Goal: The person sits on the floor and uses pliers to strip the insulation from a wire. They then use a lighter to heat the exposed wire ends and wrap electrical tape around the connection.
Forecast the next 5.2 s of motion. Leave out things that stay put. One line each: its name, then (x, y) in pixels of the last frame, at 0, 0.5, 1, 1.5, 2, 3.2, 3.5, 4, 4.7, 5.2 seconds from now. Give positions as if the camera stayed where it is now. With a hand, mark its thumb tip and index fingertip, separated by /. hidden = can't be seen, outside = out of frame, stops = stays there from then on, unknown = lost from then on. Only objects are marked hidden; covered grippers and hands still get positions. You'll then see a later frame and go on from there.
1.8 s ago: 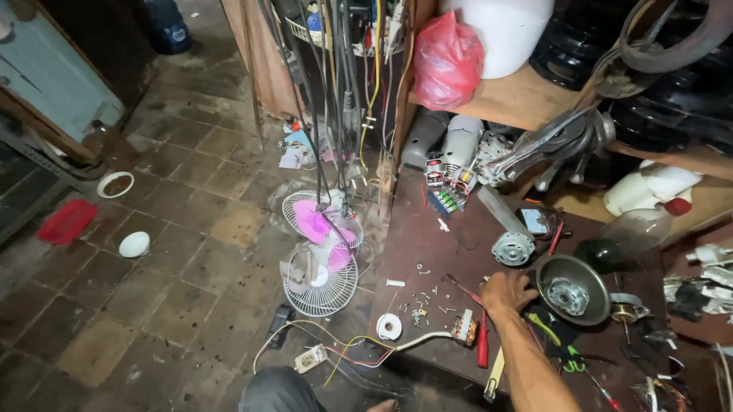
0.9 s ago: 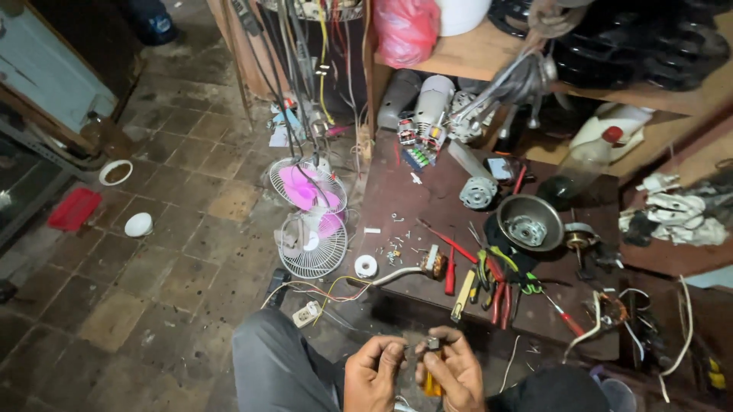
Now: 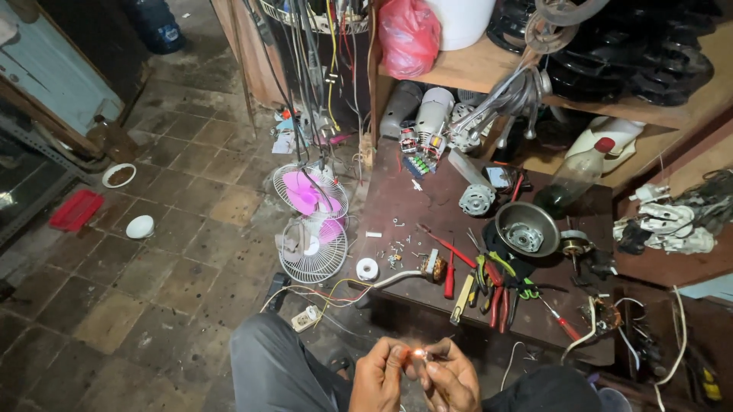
amber plastic lighter: (431, 373) (434, 371) (433, 371) (431, 370) (425, 373) (432, 377) (430, 372) (526, 317) (534, 314) (534, 314)
thin black wires with small black capacitor: (409, 354) (411, 351) (410, 350) (410, 351) (411, 350) (413, 350) (411, 349) (397, 341) (392, 349) (392, 343)
left hand: (401, 344)/(410, 358) (402, 343)/(412, 355) (402, 342)/(410, 358) (403, 343)/(412, 357) (402, 344)/(413, 355) (404, 342)/(413, 355) (404, 341)/(413, 355) (386, 338)/(398, 348) (382, 345)/(390, 352) (381, 339)/(392, 347)
right hand: (432, 364)/(426, 354) (432, 361)/(426, 350) (431, 363)/(428, 352) (430, 364)/(426, 353) (430, 365)/(426, 355) (429, 362)/(425, 354) (428, 360)/(425, 350) (522, 319)/(532, 311) (487, 291)/(485, 285) (507, 275)/(498, 283)

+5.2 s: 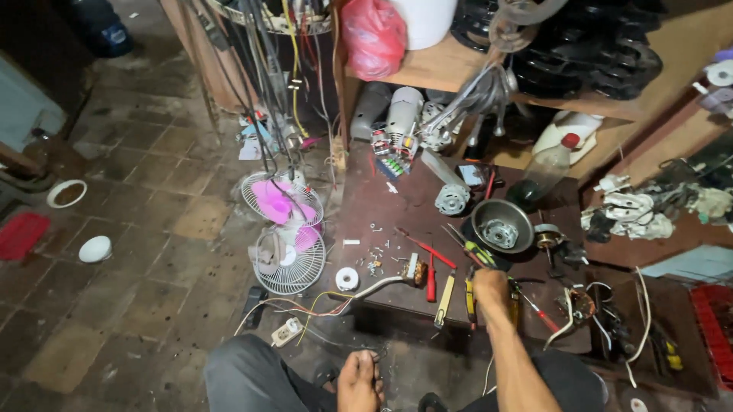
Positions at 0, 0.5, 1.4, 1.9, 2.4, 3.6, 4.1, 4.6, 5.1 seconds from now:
yellow and black cutting pliers: (473, 286) (495, 292) (434, 364) (423, 368) (444, 346) (439, 364) (435, 358) (439, 352) (475, 336)
thin black wires with small black capacitor: (377, 355) (395, 336) (410, 337) (394, 348) (367, 342) (404, 342) (401, 344) (388, 376) (375, 367)
left hand: (365, 352)/(377, 358) (388, 338)/(396, 345) (408, 340)/(410, 335) (412, 349)/(379, 373) (395, 339)/(355, 370) (405, 353)/(392, 370) (401, 349)/(390, 372) (373, 328)/(403, 344) (378, 339)/(377, 352)
right hand: (485, 274)/(477, 282) (479, 304)/(487, 306) (426, 371)/(422, 336) (418, 375)/(412, 358) (435, 357)/(433, 357) (429, 373)/(425, 335) (456, 379)/(432, 331) (433, 359)/(433, 327) (465, 341)/(473, 318)

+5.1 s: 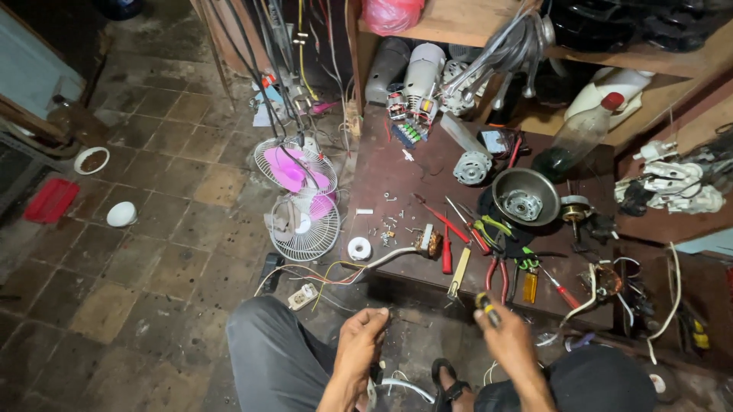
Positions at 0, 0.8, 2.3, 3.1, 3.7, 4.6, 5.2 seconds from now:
amber plastic lighter: (529, 286) (529, 286) (490, 337) (447, 345) (448, 345) (445, 343) (496, 323)
yellow and black cutting pliers: (488, 310) (476, 246) (476, 256) stops
thin black wires with small black capacitor: (384, 338) (391, 313) (419, 342) (418, 335) (422, 344) (419, 334) (401, 341)
left hand: (387, 311)/(386, 323) (386, 317)/(390, 310) (419, 324)/(426, 327) (414, 332)/(403, 344) (419, 348)/(410, 359) (414, 335)/(417, 333) (424, 331)/(410, 344)
right hand: (477, 315)/(488, 292) (471, 261)/(483, 244) (455, 327)/(459, 306) (428, 345)/(428, 331) (432, 345)/(432, 333) (432, 347)/(434, 333) (466, 316)/(474, 309)

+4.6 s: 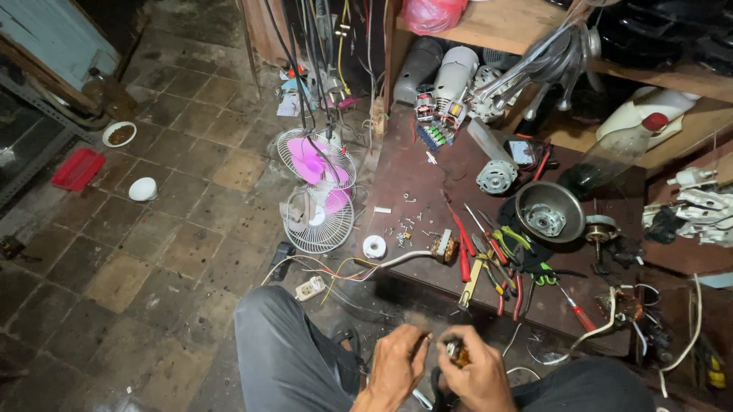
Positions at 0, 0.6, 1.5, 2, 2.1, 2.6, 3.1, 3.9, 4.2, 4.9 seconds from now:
amber plastic lighter: (456, 351) (512, 337) (486, 339) (484, 347) (482, 348) (481, 353) (499, 298) (546, 282) stops
thin black wires with small black capacitor: (431, 339) (413, 344) (415, 329) (441, 349) (438, 353) (435, 352) (424, 355) (402, 329) (402, 331) (416, 334)
left hand: (426, 340)/(429, 338) (437, 337)/(421, 349) (383, 304)/(383, 313) (445, 354)/(427, 337) (455, 363)/(446, 353) (444, 356)/(436, 362) (416, 337)/(429, 350) (394, 319)/(387, 300) (403, 330)/(413, 330) (417, 339)/(410, 354)
right hand: (442, 353)/(446, 340) (480, 327)/(490, 320) (454, 342)/(455, 324) (453, 343)/(454, 342) (452, 348)/(450, 342) (454, 345)/(449, 345) (481, 292)/(488, 294) (406, 326)/(399, 322) (402, 339)/(403, 355) (419, 330)/(419, 332)

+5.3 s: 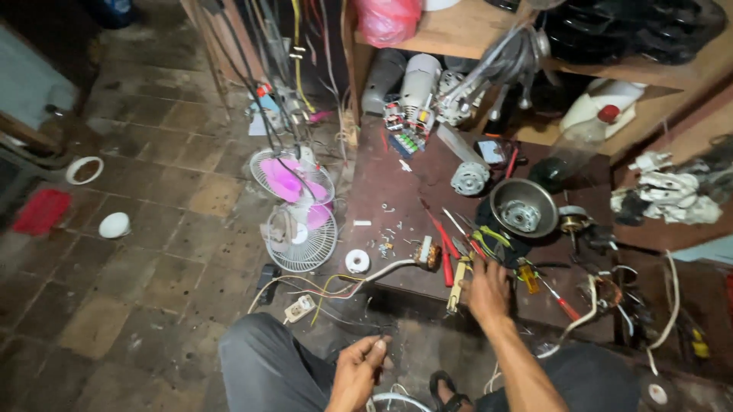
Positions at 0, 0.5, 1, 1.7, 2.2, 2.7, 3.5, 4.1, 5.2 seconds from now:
amber plastic lighter: (528, 277) (528, 277) (528, 277) (528, 277) (528, 277) (528, 277) (438, 331) (432, 335) (431, 334)
yellow and black cutting pliers: (467, 254) (477, 285) (425, 368) (416, 373) (471, 286) (477, 268) (484, 284) stops
thin black wires with small black capacitor: (380, 336) (382, 334) (394, 339) (390, 354) (386, 370) (385, 376) (411, 326) (408, 333) (409, 336)
left hand: (384, 341)/(392, 350) (380, 337)/(391, 346) (390, 342)/(387, 362) (391, 356)/(387, 376) (379, 351)/(388, 348) (379, 345)/(379, 345) (411, 320)/(411, 319) (411, 330)/(412, 334) (408, 330)/(411, 336)
right hand: (461, 283)/(477, 253) (462, 291)/(472, 281) (418, 374)/(420, 340) (408, 382)/(421, 379) (468, 303)/(481, 292) (474, 279)/(484, 271) (427, 339)/(428, 317) (422, 341)/(427, 329) (421, 341)/(427, 327)

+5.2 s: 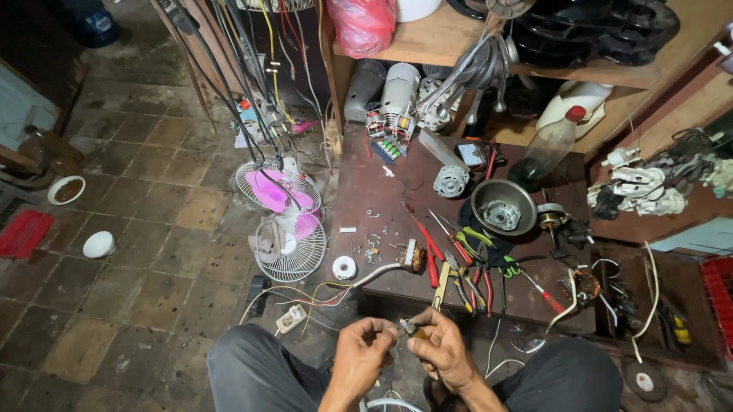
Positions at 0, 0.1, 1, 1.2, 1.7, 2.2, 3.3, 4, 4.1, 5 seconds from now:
amber plastic lighter: (417, 333) (417, 333) (417, 332) (419, 332) (419, 330) (471, 279) (513, 281) stops
yellow and black cutting pliers: (464, 284) (464, 284) (464, 284) (464, 284) (464, 284) (464, 284) (438, 310) (442, 303) (440, 305) (443, 316)
thin black wires with small black capacitor: (395, 335) (395, 335) (396, 333) (397, 332) (398, 329) (396, 307) (407, 299) (411, 289) (410, 291) (371, 315)
left hand: (394, 330)/(397, 336) (394, 330)/(397, 336) (396, 327)/(399, 334) (396, 327)/(400, 333) (398, 329)/(398, 331) (392, 311)/(393, 311) (405, 293)/(411, 297) (410, 287)/(417, 292) (406, 289)/(413, 298) (369, 301)/(372, 298)
right hand: (408, 341)/(414, 326) (407, 342)/(414, 326) (408, 341)/(412, 327) (408, 341)/(415, 326) (409, 339)/(418, 325) (470, 286)/(475, 272) (437, 328)/(437, 299) (431, 314)/(434, 287) (429, 317)/(430, 293) (444, 327)/(447, 308)

